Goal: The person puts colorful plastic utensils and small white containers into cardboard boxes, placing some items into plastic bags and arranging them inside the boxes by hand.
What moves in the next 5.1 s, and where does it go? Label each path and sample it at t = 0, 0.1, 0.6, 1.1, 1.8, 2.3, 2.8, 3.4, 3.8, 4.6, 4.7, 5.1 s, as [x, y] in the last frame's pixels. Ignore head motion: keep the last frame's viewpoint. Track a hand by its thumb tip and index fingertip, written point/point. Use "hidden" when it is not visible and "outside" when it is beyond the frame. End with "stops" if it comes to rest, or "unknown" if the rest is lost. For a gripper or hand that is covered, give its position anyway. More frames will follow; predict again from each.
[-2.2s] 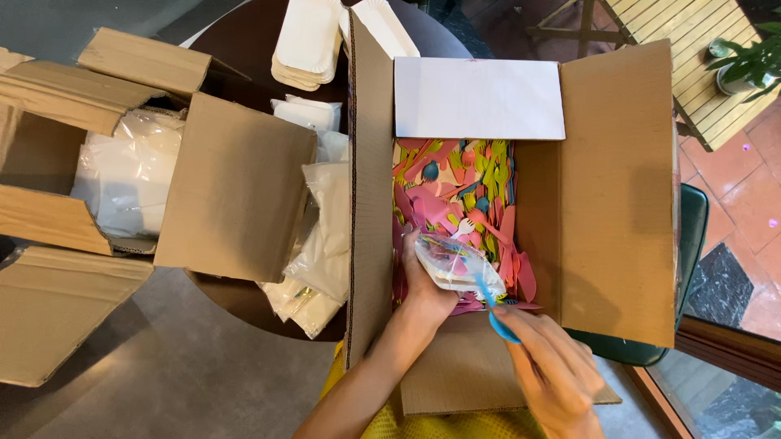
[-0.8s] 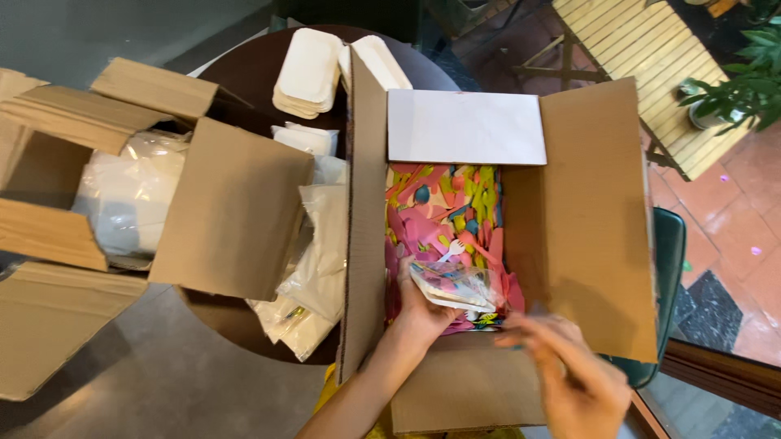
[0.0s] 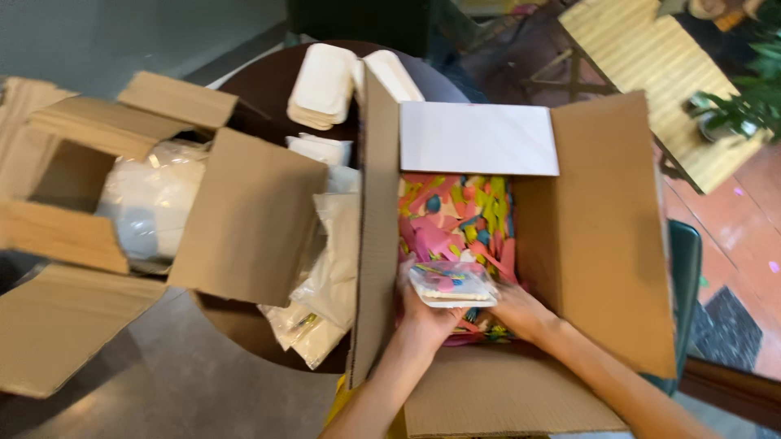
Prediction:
clear plastic bag of white paper trays: [453, 284] [456, 285] [459, 296] [451, 297] [449, 291] [447, 299] [447, 296] [449, 308] [447, 303] [455, 311] stops
pink plastic cake knife: [494, 260] [494, 260] [494, 260] [494, 260] [522, 317] hidden hidden hidden hidden hidden hidden hidden
white plastic fork: [466, 256] [466, 256] [466, 256] [466, 256] [466, 256] [466, 256] [450, 263] hidden hidden hidden hidden hidden
left hand: [416, 249]/[455, 256] [418, 250]/[460, 258] [422, 262]/[460, 260] [411, 263]/[453, 264] [406, 249]/[444, 256] [412, 267]/[453, 267] [414, 262]/[452, 268] [418, 269]/[448, 274] [413, 269]/[455, 270] [425, 289]/[422, 279] [417, 277]/[437, 278] [413, 272]/[451, 280]
right hand: [479, 313]/[476, 305] [473, 320]/[481, 312] [526, 376]/[512, 335] [499, 243]/[494, 243] [514, 322]/[513, 312] [464, 334]/[465, 303] [463, 262]/[460, 254] [431, 259]/[440, 250] [555, 250]/[556, 243] [478, 241]/[477, 254] [434, 249]/[424, 240] [429, 253]/[423, 251]

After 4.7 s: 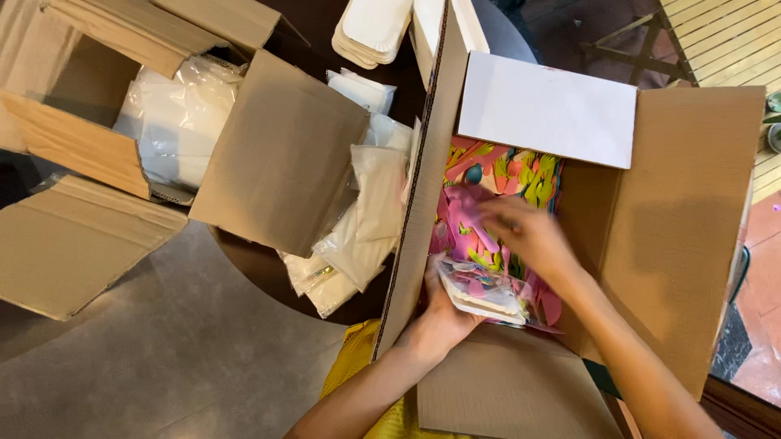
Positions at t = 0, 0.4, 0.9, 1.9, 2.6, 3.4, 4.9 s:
left hand: [452, 249]/[468, 252] [449, 243]/[484, 256] [446, 252]/[480, 260] [446, 247]/[479, 255] [452, 247]/[487, 255] [449, 249]/[475, 257] [463, 243]/[497, 253]
right hand: [484, 227]/[474, 215] [474, 228]/[469, 226] [527, 326]/[512, 319] [604, 233]/[614, 235] [550, 231]/[549, 229] [580, 346]/[568, 334] [526, 274]/[524, 267]

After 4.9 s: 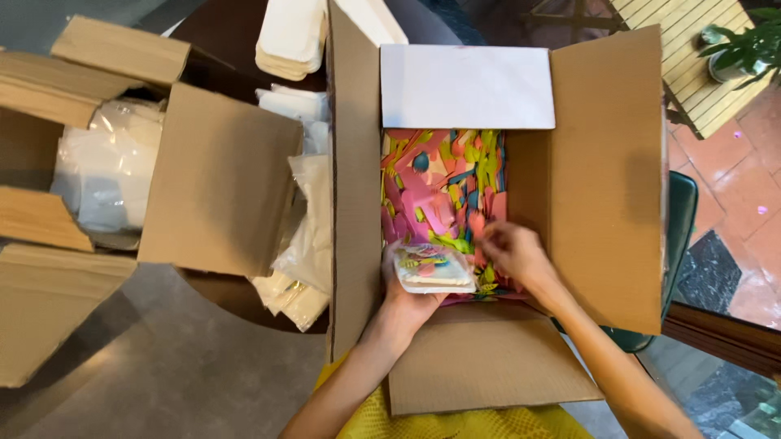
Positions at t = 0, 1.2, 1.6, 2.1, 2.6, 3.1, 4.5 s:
clear plastic bag of white paper trays: [433, 270] [452, 283] [467, 291] [457, 285] [509, 305] [517, 340] [558, 299]
yellow-green plastic fork: hidden [437, 282] [463, 311] hidden hidden hidden hidden
left hand: [416, 233]/[452, 236] [419, 238]/[458, 245] [435, 241]/[462, 244] [421, 237]/[456, 248] [427, 257]/[423, 225] [516, 336]/[511, 320] [526, 252]/[520, 235]
right hand: [481, 251]/[480, 244] [491, 298]/[482, 288] [494, 318]/[488, 315] [510, 340]/[492, 318] [568, 333]/[576, 326] [606, 357]/[610, 326] [602, 235]/[588, 232]

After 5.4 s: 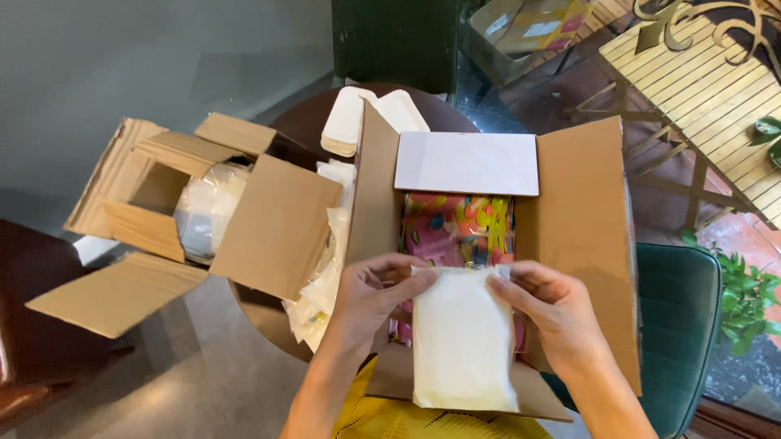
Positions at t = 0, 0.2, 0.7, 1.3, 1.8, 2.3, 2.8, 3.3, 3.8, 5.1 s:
clear plastic bag of white paper trays: [463, 338] [439, 348] [422, 353] [424, 352] [422, 354] [422, 353] [417, 354] stops
left hand: [432, 274]/[431, 268] [412, 290]/[408, 285] [390, 294]/[397, 285] [407, 293]/[416, 277] [397, 291]/[401, 280] [400, 287]/[403, 273] [396, 287]/[399, 280] [384, 288]/[393, 291] [363, 305]/[386, 307] [356, 309]/[381, 311]
right hand: [496, 283]/[495, 277] [488, 289]/[486, 304] [472, 295]/[468, 283] [464, 292]/[462, 282] [465, 303]/[464, 292] [477, 289]/[481, 278] [462, 303]/[466, 297] [467, 292]/[462, 302] [479, 302]/[458, 314] [484, 312]/[466, 314]

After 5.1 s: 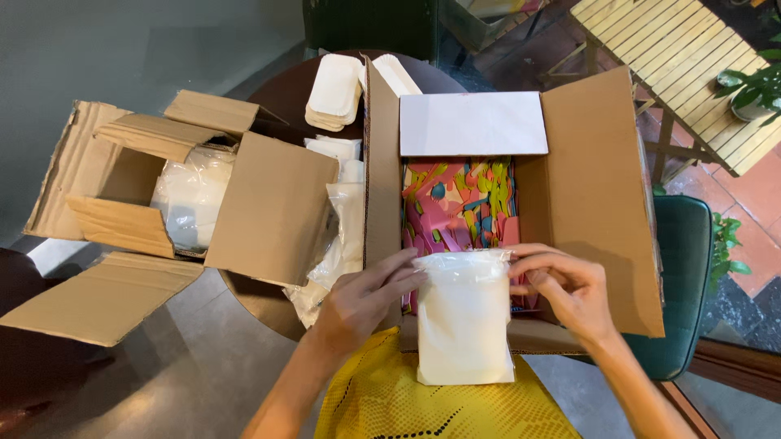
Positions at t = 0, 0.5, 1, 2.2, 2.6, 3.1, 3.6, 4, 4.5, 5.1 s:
clear plastic bag of white paper trays: [464, 317] [452, 318] [448, 316] [433, 319] [433, 318] [428, 319] stops
left hand: [401, 281]/[429, 279] [391, 278]/[410, 293] [438, 294]/[415, 240] [438, 285]/[429, 257] [439, 290]/[429, 263] [417, 279]/[396, 231] [403, 278]/[397, 248] [397, 269]/[401, 247] [389, 268]/[386, 253] [376, 267]/[374, 254]
right hand: [524, 272]/[506, 275] [465, 305]/[458, 288] [460, 303]/[454, 284] [441, 232]/[440, 241] [445, 239]/[443, 233] [459, 269]/[442, 257] [466, 282]/[460, 227] [461, 266]/[458, 247] [471, 257]/[468, 245] [469, 257]/[463, 250]

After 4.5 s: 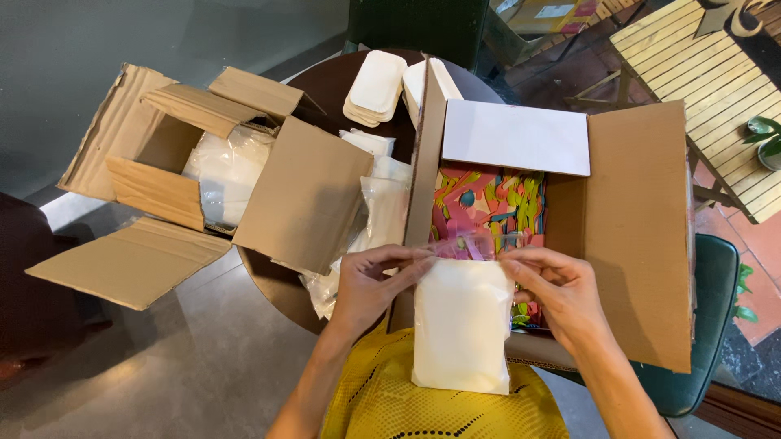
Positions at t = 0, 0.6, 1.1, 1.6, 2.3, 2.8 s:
left hand: [432, 266]/[429, 251] [421, 263]/[421, 250] [422, 269]/[423, 263] [401, 264]/[422, 270] [380, 250]/[399, 246] [477, 294]/[474, 241]
right hand: [509, 266]/[507, 254] [509, 265]/[505, 258] [513, 271]/[512, 274] [516, 273]/[510, 280] [509, 276]/[507, 283] [519, 281]/[514, 288]

